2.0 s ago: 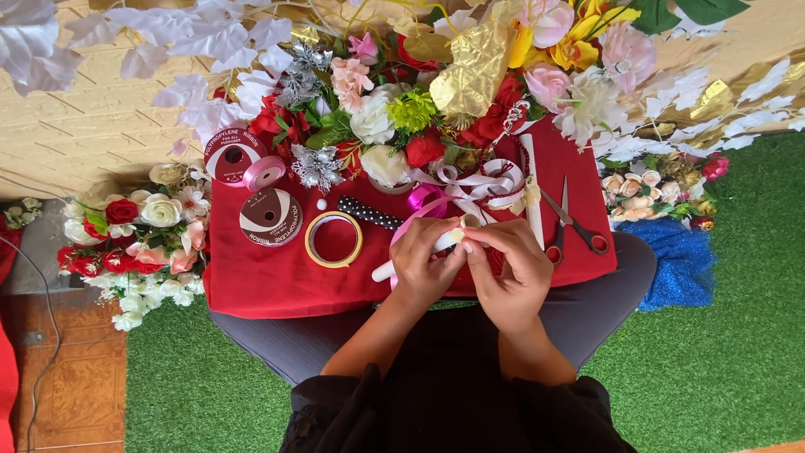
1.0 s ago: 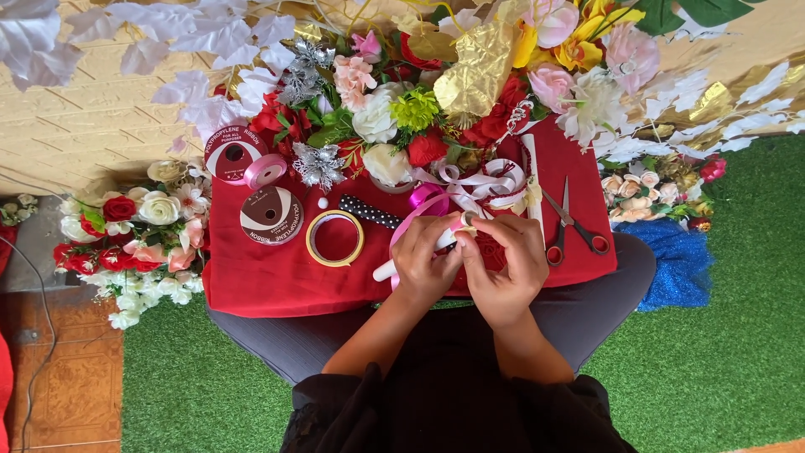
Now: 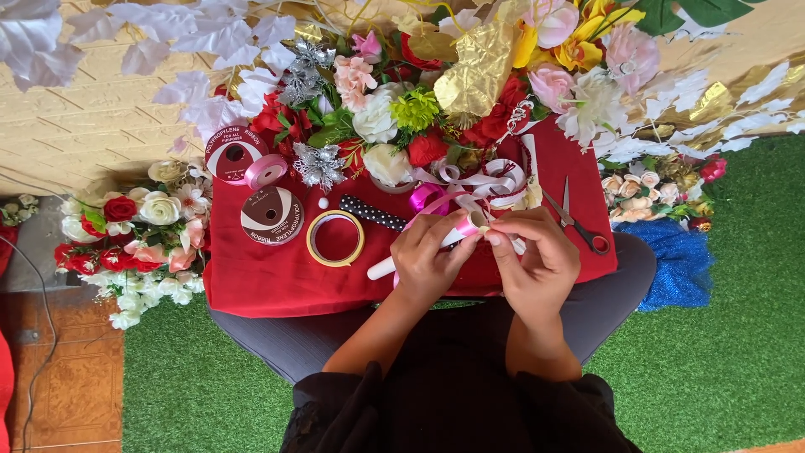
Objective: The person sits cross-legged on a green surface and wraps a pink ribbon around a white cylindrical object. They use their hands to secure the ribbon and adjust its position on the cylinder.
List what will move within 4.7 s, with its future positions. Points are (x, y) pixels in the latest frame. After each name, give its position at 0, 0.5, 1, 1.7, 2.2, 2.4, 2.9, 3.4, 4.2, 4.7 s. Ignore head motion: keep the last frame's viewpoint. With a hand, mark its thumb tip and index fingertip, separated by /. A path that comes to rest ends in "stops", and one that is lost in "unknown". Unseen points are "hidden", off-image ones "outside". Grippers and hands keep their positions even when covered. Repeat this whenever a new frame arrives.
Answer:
white tube: (425, 247) (435, 237) (434, 234) (431, 234) (432, 234) (432, 235) (431, 235) (432, 232) (434, 229) (432, 255)
pink ribbon strip: (464, 226) (460, 221) (455, 224) (449, 223) (451, 224) (450, 222) (447, 223) (451, 219) (456, 215) (475, 257)
small piece of yellowish tape: (485, 230) (512, 243) hidden hidden hidden hidden hidden (478, 236) (476, 223) (523, 202)
left hand: (479, 230)/(466, 213) (475, 231)/(458, 211) (469, 234)/(454, 210) (457, 236)/(443, 232) (457, 236)/(442, 224) (456, 236)/(442, 221) (460, 237)/(440, 221) (467, 229)/(442, 218) (473, 222)/(447, 210) (483, 264)/(471, 251)
right hand: (490, 227)/(494, 224) (516, 230)/(519, 230) (479, 227)/(471, 224) (474, 224)/(467, 222) (471, 226)/(466, 223) (468, 226)/(463, 222) (468, 229)/(462, 224) (478, 234)/(492, 211) (474, 221)/(479, 217) (535, 216)/(536, 208)

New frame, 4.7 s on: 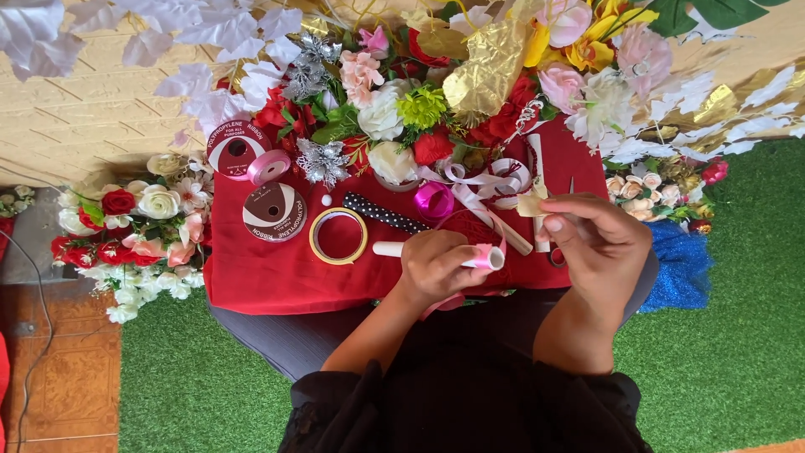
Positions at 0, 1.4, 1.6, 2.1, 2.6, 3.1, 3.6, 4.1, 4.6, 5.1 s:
pink ribbon strip: (481, 257) (490, 286) (488, 291) (470, 289) (471, 290) (473, 285) (472, 270) (466, 262) (445, 252) (476, 251)
small piece of yellowish tape: (531, 203) hidden hidden (485, 278) (494, 291) hidden hidden hidden hidden hidden
left hand: (488, 264)/(477, 251) (485, 287)/(485, 279) (485, 292)/(482, 282) (476, 297)/(468, 279) (481, 300)/(471, 279) (480, 288)/(472, 274) (478, 274)/(463, 258) (477, 264)/(460, 250) (463, 262)/(447, 236) (436, 249)/(445, 219)
right hand: (543, 216)/(544, 209) (514, 282)/(491, 278) (524, 291)/(489, 284) (505, 266)/(484, 264) (487, 285)/(475, 281) (486, 278)/(476, 279) (484, 259)/(477, 264) (479, 257)/(463, 247) (476, 250)/(461, 221) (465, 258)/(466, 246)

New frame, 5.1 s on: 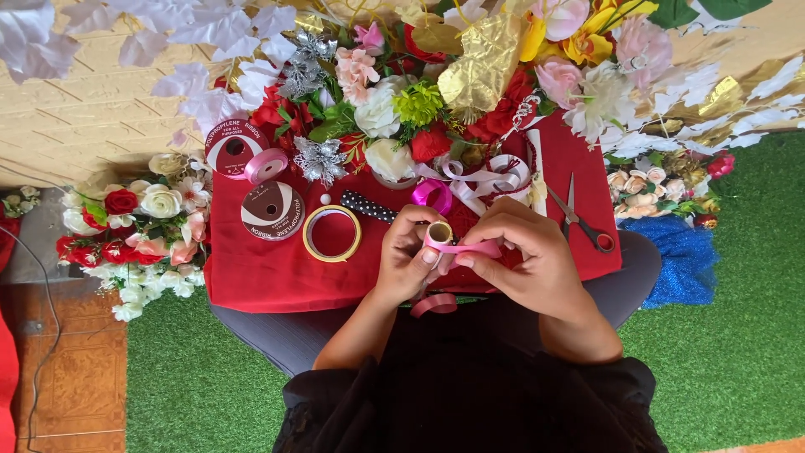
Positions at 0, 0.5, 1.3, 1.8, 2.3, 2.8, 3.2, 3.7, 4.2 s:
white tube: (430, 255) (431, 280) (430, 288) (436, 256) (427, 252) (428, 264) (426, 268) (423, 282) (435, 250)
pink ribbon strip: (472, 249) (451, 250) (461, 256) (470, 229) (461, 229) (456, 237) stops
left hand: (432, 247)/(441, 217) (425, 253)/(446, 230) (418, 254)/(460, 256) (459, 278)/(448, 225) (438, 255)/(441, 243) (432, 255)/(451, 249) (427, 253)/(444, 226) (432, 274)/(432, 240) (453, 253)/(431, 223)
right hand: (461, 256)/(462, 244) (457, 247)/(456, 240) (447, 257)/(429, 232) (457, 243)/(447, 214) (469, 230)/(464, 218) (464, 229)/(465, 227) (459, 227)/(461, 221) (450, 230)/(434, 220) (452, 232)/(445, 211)

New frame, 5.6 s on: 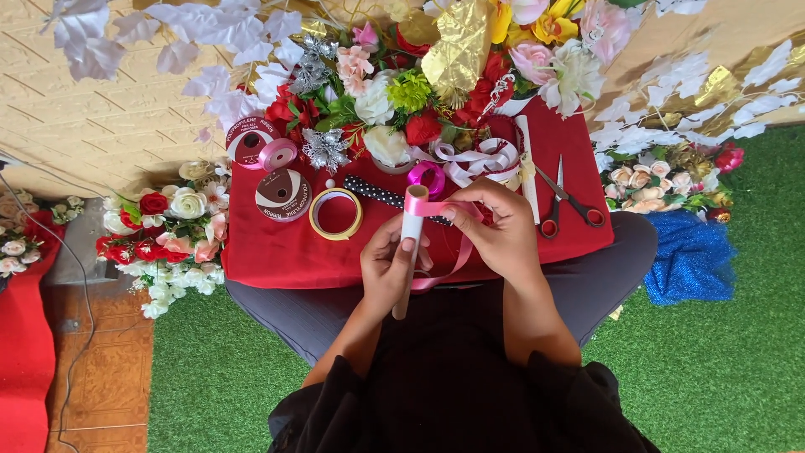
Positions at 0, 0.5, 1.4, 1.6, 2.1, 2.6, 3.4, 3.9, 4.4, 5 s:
white tube: (407, 250) (407, 252) (407, 262) (407, 261) (419, 241) (420, 234) (411, 237) (405, 231) (401, 231) (406, 241)
left hand: (409, 239)/(414, 212) (406, 236)/(412, 210) (423, 252)/(410, 225) (422, 250)/(412, 225) (413, 228)/(427, 215) (425, 225)/(433, 203) (422, 219)/(410, 203) (424, 216)/(405, 205) (418, 216)/(396, 208) (421, 227)/(410, 210)
right hand: (442, 208)/(442, 205) (449, 208)/(450, 206) (448, 209)/(451, 209) (450, 207)/(453, 208) (448, 201)/(451, 200) (454, 193)/(460, 193) (458, 196)/(461, 199) (468, 208)/(471, 210) (468, 216)/(468, 218) (479, 209)/(477, 212)

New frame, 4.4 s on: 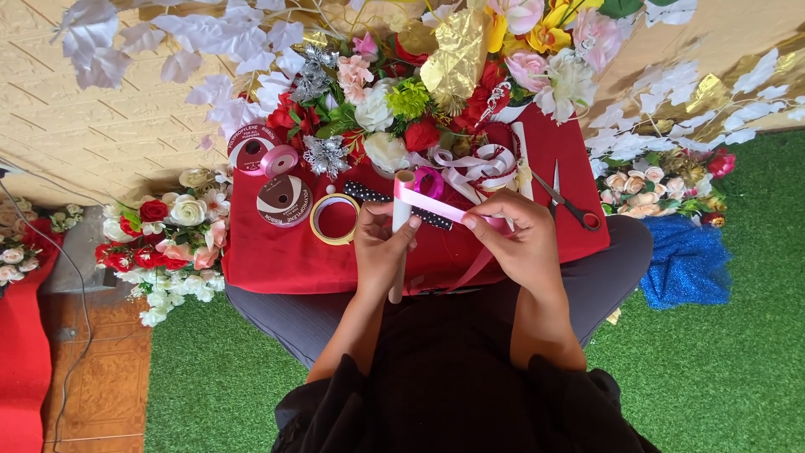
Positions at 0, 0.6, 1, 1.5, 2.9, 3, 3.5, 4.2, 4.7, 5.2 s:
white tube: (400, 234) (405, 244) (411, 257) (413, 266) (416, 258) (418, 254) (419, 236) (412, 246) (414, 220) (413, 204)
pink ribbon strip: (449, 211) (458, 211) (459, 215) (458, 218) (454, 211) (455, 212) (455, 208) (456, 208) (453, 209) (438, 192)
left hand: (417, 218)/(395, 211) (420, 230)/(409, 213) (418, 238)/(425, 226) (412, 240)/(431, 234) (438, 243)/(421, 215) (435, 238)/(419, 218) (410, 222)/(422, 207) (429, 233)/(419, 212) (416, 215)/(420, 196) (405, 194)/(420, 177)
right hand: (466, 217)/(466, 219) (477, 210)/(474, 213) (477, 211)/(474, 214) (473, 212)/(472, 215) (459, 208)/(460, 210) (460, 208)/(460, 209) (465, 203)/(465, 206) (464, 204)/(465, 207) (458, 204)/(459, 206) (446, 189)/(445, 192)

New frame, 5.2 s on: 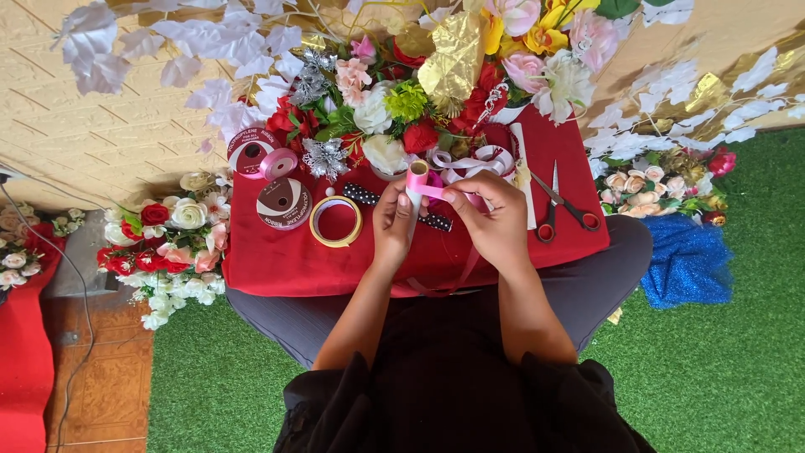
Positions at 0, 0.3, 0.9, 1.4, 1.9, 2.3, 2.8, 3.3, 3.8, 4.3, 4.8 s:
white tube: (413, 205) (407, 201) (398, 210) (395, 208) (397, 205) (386, 197) (394, 197) (393, 201) (386, 212) (384, 210) (390, 205)
pink ribbon strip: (436, 193) (429, 196) (425, 204) (419, 207) (425, 202) (424, 195) (437, 204) (436, 202) (433, 211) (430, 201) (432, 198)
left hand: (404, 195)/(420, 178) (419, 203)/(411, 182) (412, 221)/(384, 205) (410, 213)/(385, 210) (409, 211)/(387, 204) (401, 207)/(382, 200) (401, 213)/(395, 202) (385, 220)/(402, 209) (397, 217)/(376, 219) (397, 219)/(380, 214) (391, 222)/(385, 209)
right hand: (445, 190)/(444, 192) (439, 197)/(438, 198) (437, 202)/(434, 202) (430, 209)/(428, 208) (437, 204)/(435, 204) (442, 201)/(442, 201) (456, 210)/(455, 208) (454, 206)/(452, 205) (449, 211)/(448, 211) (448, 199)/(445, 202) (448, 198)/(447, 200)

